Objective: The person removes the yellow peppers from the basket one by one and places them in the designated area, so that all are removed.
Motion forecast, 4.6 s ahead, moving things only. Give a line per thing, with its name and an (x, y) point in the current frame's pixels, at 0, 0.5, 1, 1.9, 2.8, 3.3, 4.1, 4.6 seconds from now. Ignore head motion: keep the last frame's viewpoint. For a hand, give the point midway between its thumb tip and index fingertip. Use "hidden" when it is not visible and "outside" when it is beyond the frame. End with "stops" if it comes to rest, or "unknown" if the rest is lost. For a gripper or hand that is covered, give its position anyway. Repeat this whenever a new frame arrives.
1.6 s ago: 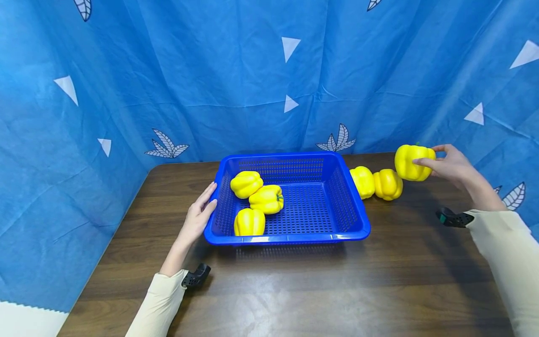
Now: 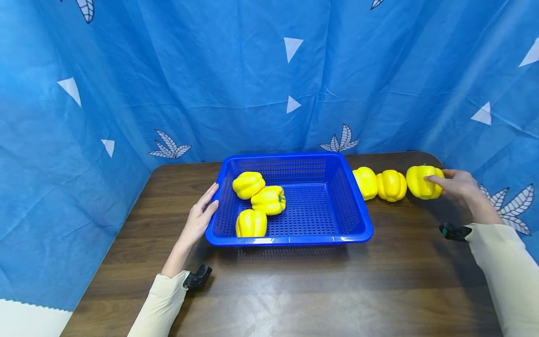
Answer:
yellow bell pepper: (424, 183) (419, 185) (416, 186) stops
right hand: (444, 174) (437, 177) (430, 175) (428, 178) (432, 170) (420, 160) (392, 148) (369, 146)

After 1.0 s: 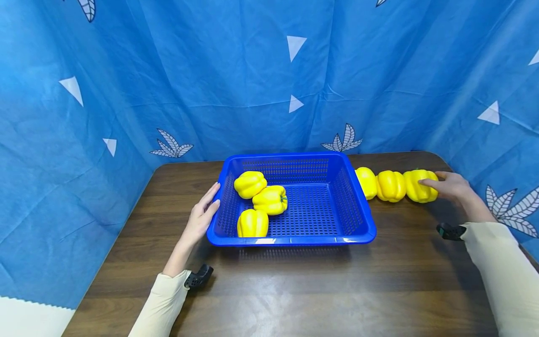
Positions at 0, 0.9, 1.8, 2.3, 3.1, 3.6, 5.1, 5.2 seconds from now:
right hand: (434, 175) (433, 178) (437, 171) (424, 161) (396, 148) (372, 146) (315, 152) (311, 155)

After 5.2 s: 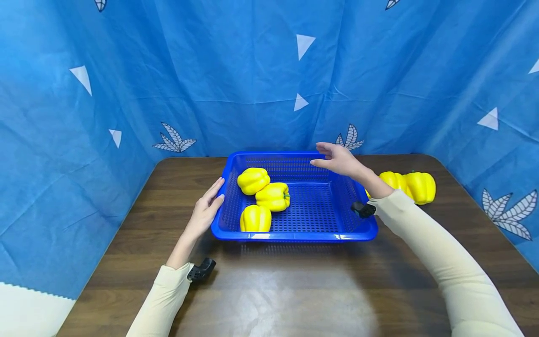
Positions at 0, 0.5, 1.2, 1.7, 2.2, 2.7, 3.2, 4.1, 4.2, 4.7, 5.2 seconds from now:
yellow bell pepper: (273, 197) (273, 197) (273, 197) (273, 196) (274, 194) (278, 182) (286, 175) (303, 168) (305, 167) (314, 167) (327, 167)
right hand: (315, 154) (298, 169) (284, 191) (281, 199) (279, 192) (283, 181) (289, 171) (308, 159) (310, 158) (318, 155) (332, 153)

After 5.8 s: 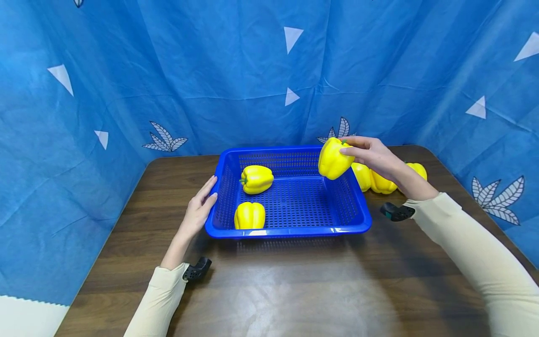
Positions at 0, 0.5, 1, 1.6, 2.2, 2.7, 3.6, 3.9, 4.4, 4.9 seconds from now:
yellow bell pepper: (336, 158) (356, 157) (378, 157) (387, 172) (377, 194) (374, 205) stops
right hand: (341, 143) (363, 142) (389, 143) (395, 156) (382, 178) (376, 189) (370, 193) (372, 193) (374, 190) (375, 195)

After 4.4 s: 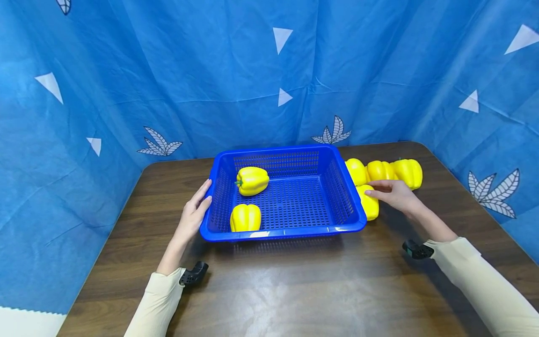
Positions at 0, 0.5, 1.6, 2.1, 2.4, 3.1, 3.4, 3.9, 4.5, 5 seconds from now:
right hand: (370, 188) (370, 193) (377, 186) (379, 174) (375, 170) (346, 164) (331, 163) (316, 165) (289, 171) (272, 185)

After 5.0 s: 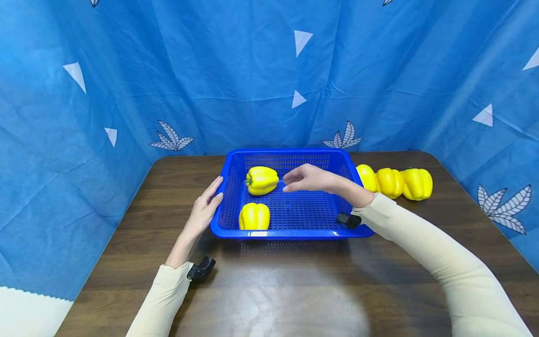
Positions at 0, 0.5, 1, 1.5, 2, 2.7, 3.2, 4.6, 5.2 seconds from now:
yellow bell pepper: (254, 217) (254, 217) (254, 217) (249, 218) (249, 218) (247, 217) (248, 217) (266, 199) (281, 191)
right hand: (283, 186) (273, 200) (260, 213) (256, 209) (255, 216) (252, 216) (251, 215) (270, 194) (286, 187)

